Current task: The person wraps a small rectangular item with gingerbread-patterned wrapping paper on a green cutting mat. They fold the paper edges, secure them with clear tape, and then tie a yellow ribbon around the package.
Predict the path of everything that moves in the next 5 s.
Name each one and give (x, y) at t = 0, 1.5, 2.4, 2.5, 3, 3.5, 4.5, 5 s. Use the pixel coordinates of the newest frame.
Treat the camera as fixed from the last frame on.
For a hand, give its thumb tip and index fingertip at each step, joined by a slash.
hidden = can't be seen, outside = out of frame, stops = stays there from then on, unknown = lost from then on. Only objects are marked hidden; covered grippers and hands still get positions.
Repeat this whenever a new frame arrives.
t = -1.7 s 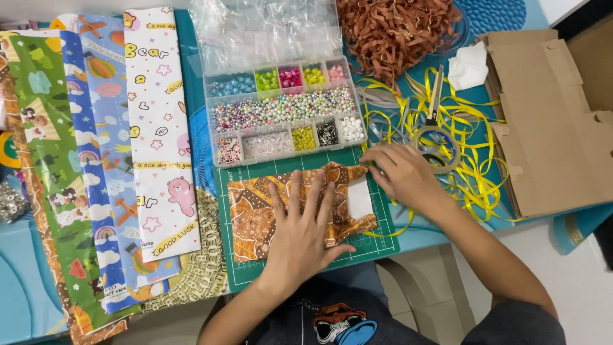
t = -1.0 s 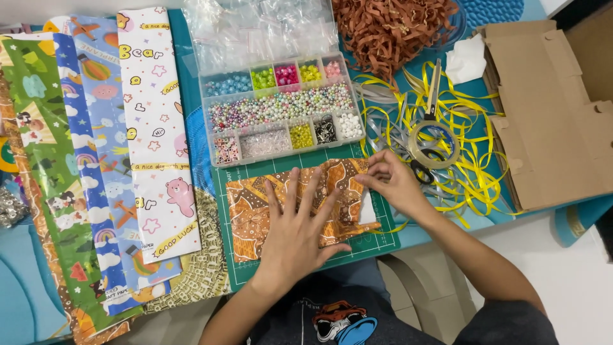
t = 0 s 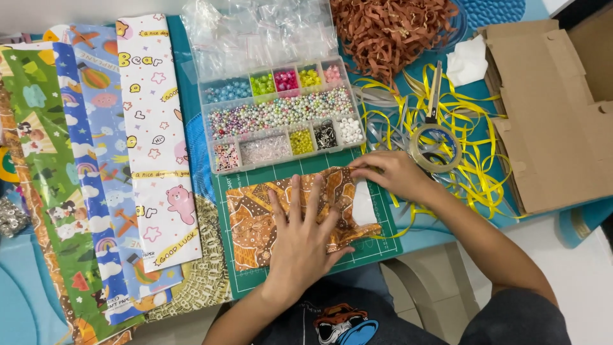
left hand: (356, 252)/(334, 206) (360, 252)/(339, 196) (341, 257)/(331, 216) (341, 252)/(336, 215) (353, 256)/(335, 215) (376, 249)/(333, 206) (373, 250)/(328, 207) (355, 251)/(336, 205)
right hand: (355, 174)/(348, 166) (347, 191)/(333, 192) (341, 266)/(332, 223) (338, 257)/(342, 229) (369, 192)/(369, 184) (359, 173)/(370, 175) (355, 168)/(354, 164) (336, 207)/(324, 193)

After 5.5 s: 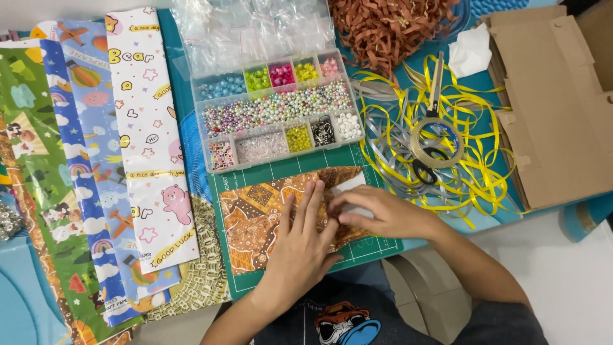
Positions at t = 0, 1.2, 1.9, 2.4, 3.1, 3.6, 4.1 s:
left hand: (340, 258)/(330, 219) (337, 239)/(323, 211) (330, 236)/(325, 195) (334, 239)/(324, 197) (334, 232)/(325, 219) (318, 241)/(324, 212) (312, 237)/(320, 209)
right hand: (340, 219)/(329, 211) (331, 237)/(327, 224) (327, 203)/(325, 200) (338, 212)/(341, 209) (340, 211)/(340, 213) (331, 215)/(325, 207) (333, 226)/(340, 202)

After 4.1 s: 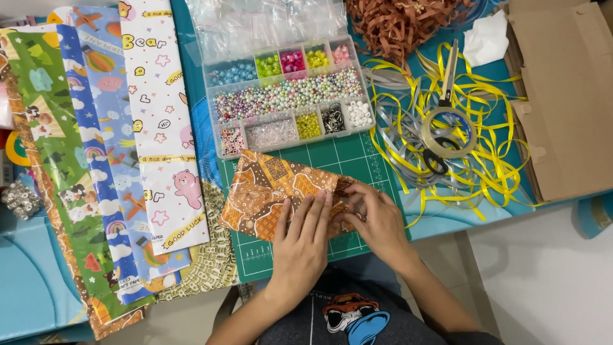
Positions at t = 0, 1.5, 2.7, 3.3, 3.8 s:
left hand: (320, 225)/(329, 197) (325, 223)/(337, 195) (323, 209)/(335, 180) (319, 215)/(338, 182) (325, 208)/(339, 180)
right hand: (341, 216)/(349, 192) (360, 218)/(355, 203) (342, 183)/(340, 166) (361, 198)/(365, 172) (352, 206)/(356, 209)

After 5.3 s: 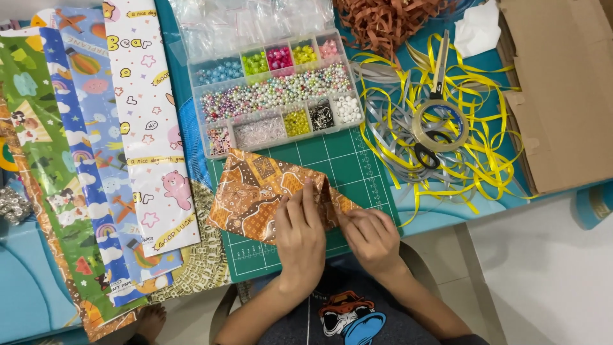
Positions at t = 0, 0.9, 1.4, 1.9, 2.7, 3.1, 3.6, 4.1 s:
left hand: (299, 201)/(306, 180) (303, 221)/(311, 196) (303, 225)/(311, 199) (299, 226)/(309, 197) (308, 226)/(313, 197) (313, 220)/(313, 196) (306, 224)/(314, 198) (299, 225)/(313, 199)
right hand: (338, 212)/(343, 223) (311, 242)/(311, 231) (333, 250)/(317, 229) (324, 244)/(338, 209) (358, 219)/(334, 208) (357, 223)/(337, 219) (348, 243)/(338, 233) (344, 250)/(334, 248)

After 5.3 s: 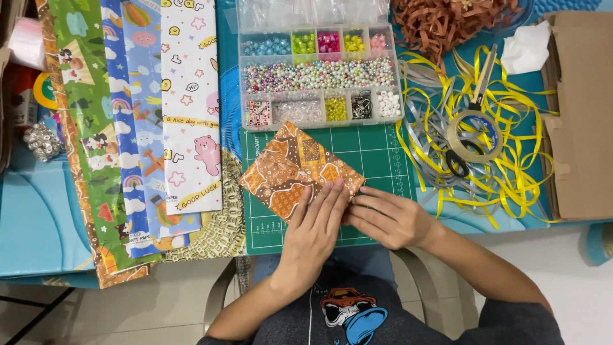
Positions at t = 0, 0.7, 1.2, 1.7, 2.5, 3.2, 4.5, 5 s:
roll of clear tape: (475, 136) (475, 136) (475, 136) (475, 136) (470, 134) (366, 184) (374, 236) (359, 241)
left hand: (334, 211)/(346, 188) (340, 210)/(336, 208) (344, 204)/(335, 208) (337, 201)/(334, 209) (353, 188)/(342, 198) (388, 250)/(332, 153) (392, 277)/(374, 178) (372, 273)/(375, 185)
right hand: (350, 222)/(347, 215) (351, 216)/(366, 216) (343, 200)/(344, 195) (341, 179)/(338, 181) (448, 146)/(458, 141) (394, 221)/(384, 209) (396, 199)/(391, 194) (377, 181)/(380, 177)

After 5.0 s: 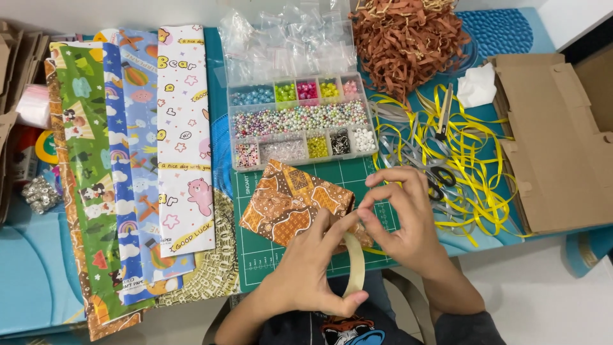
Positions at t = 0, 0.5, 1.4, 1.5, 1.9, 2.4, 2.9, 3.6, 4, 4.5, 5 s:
roll of clear tape: (351, 266) (322, 248) (328, 255) (327, 259) (326, 261) (329, 262) (332, 262) (335, 239) (357, 239) (435, 157) (437, 157)
black-handled scissors: (431, 178) (433, 183) (393, 238) (390, 238) (383, 237) (378, 235) (383, 232) (411, 167) (416, 169) stops
left hand: (365, 296)/(361, 213) (334, 279)/(323, 198) (343, 283)/(339, 199) (343, 289)/(342, 204) (343, 293)/(342, 207) (346, 294)/(345, 208) (347, 291)/(346, 208) (346, 277)/(285, 191) (371, 295)/(313, 197) (349, 238)/(345, 198) (323, 226)/(337, 206)
right hand: (362, 209)/(365, 206) (435, 189)/(437, 173) (403, 277)/(387, 232) (408, 279)/(386, 236) (398, 277)/(379, 234) (393, 262)/(373, 232) (395, 237)/(378, 232) (415, 180)/(412, 160) (352, 284)/(351, 269) (415, 180)/(423, 158) (342, 212)/(337, 207)

